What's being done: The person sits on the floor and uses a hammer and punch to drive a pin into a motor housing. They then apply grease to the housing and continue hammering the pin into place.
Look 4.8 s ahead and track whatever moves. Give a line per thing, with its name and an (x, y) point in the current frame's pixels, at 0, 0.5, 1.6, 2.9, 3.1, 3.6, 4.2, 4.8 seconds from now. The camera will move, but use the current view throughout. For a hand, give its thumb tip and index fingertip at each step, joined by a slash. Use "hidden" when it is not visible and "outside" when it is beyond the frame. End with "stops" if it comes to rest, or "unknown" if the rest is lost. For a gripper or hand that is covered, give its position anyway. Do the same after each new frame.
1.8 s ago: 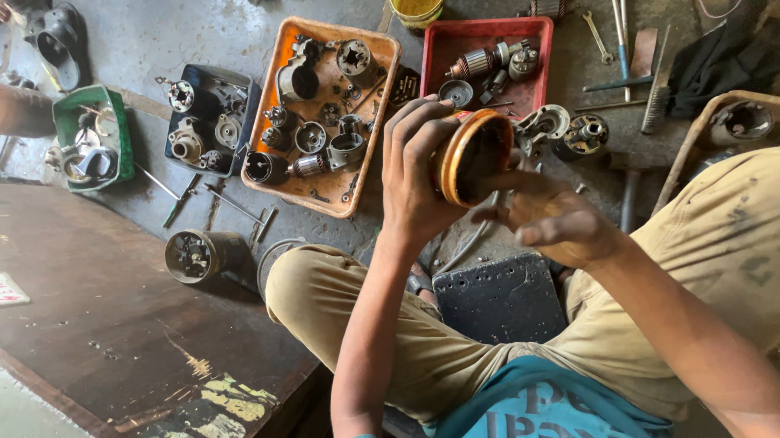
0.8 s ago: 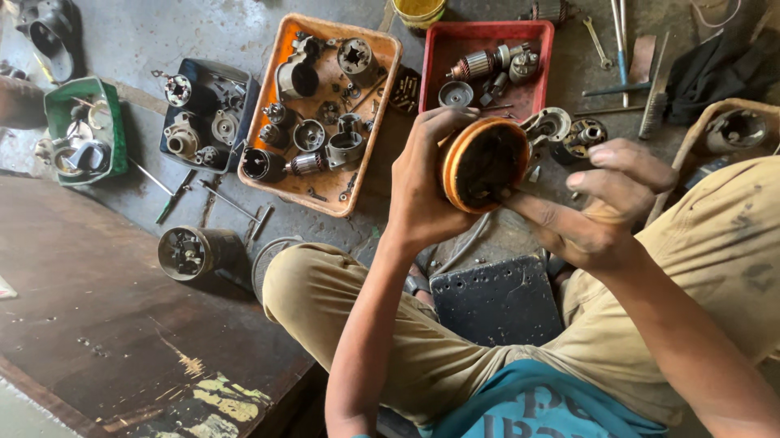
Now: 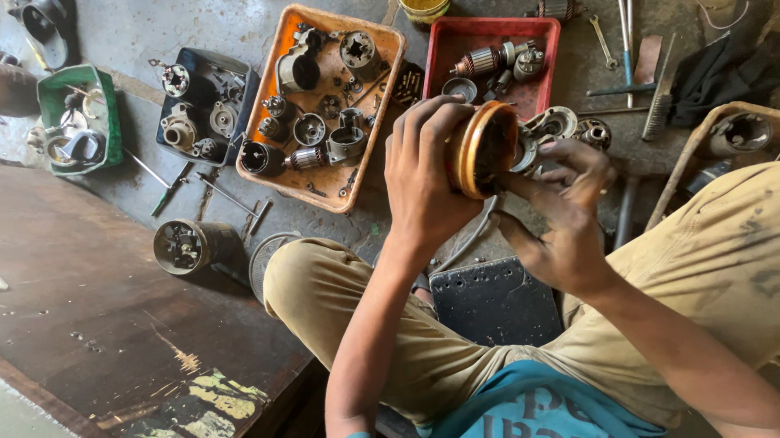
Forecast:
orange grease jar: (479, 151) (492, 147) (486, 154) (483, 152) (488, 153) (448, 137) (509, 171) (507, 177)
left hand: (493, 164)/(462, 105) (502, 146)/(472, 109) (505, 171)/(465, 108) (491, 163)/(470, 108) (492, 160)/(470, 110) (472, 170)/(430, 115) (504, 191)/(493, 129) (501, 203)/(491, 136)
right hand: (496, 220)/(502, 180) (541, 236)/(543, 184) (518, 198)/(521, 190) (488, 243)/(490, 188) (505, 247)/(494, 195) (669, 153)/(631, 138) (618, 160)/(586, 141) (541, 229)/(529, 199)

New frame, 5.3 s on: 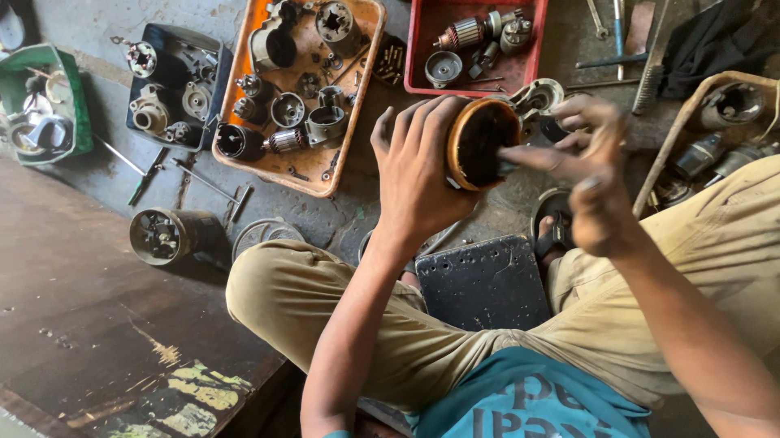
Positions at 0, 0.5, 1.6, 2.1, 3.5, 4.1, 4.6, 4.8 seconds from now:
orange grease jar: (480, 145) (471, 141) (468, 147) (483, 153) (475, 148) (383, 158) (389, 143) (389, 143)
left hand: (496, 176)/(457, 98) (489, 171)/(453, 93) (472, 180)/(453, 103) (485, 191)/(471, 109) (474, 168)/(449, 104) (403, 173)/(364, 140) (433, 143)/(379, 113) (497, 165)/(452, 95)
right hand: (593, 187)/(516, 157) (554, 186)/(501, 158) (505, 194)/(499, 174) (525, 202)/(521, 193) (504, 243)/(499, 204) (604, 121)/(604, 104) (599, 113)/(597, 84) (617, 105)/(604, 82)

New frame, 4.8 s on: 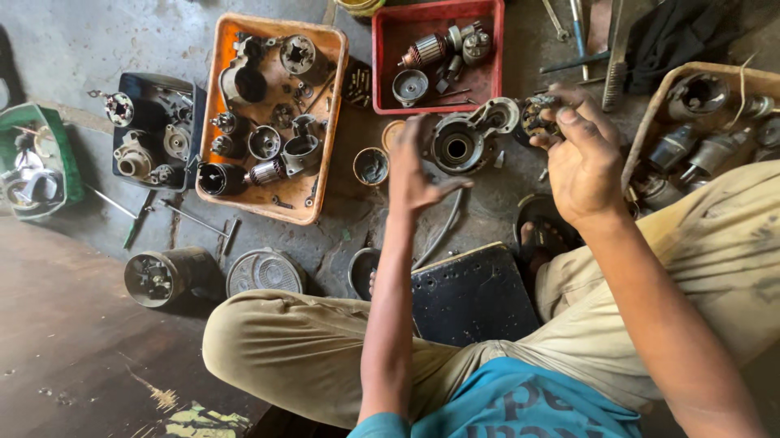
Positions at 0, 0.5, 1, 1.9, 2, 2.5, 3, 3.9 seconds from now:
cast aluminium motor housing: (469, 139) (431, 135) (382, 126) (384, 138) (386, 139) (387, 145) (382, 150) (396, 151)
left hand: (470, 179)/(416, 116) (417, 121)/(409, 115) (357, 116)/(395, 101) (362, 120)/(405, 110) (361, 122)/(404, 112) (359, 129)/(400, 117) (339, 133)/(388, 114) (379, 196)/(377, 80)
right hand: (569, 119)/(556, 95) (635, 128)/(553, 152) (530, 187)/(462, 177) (421, 227)/(437, 174) (420, 227)/(435, 180) (417, 230)/(431, 176) (409, 233)/(411, 178) (447, 177)/(446, 173)

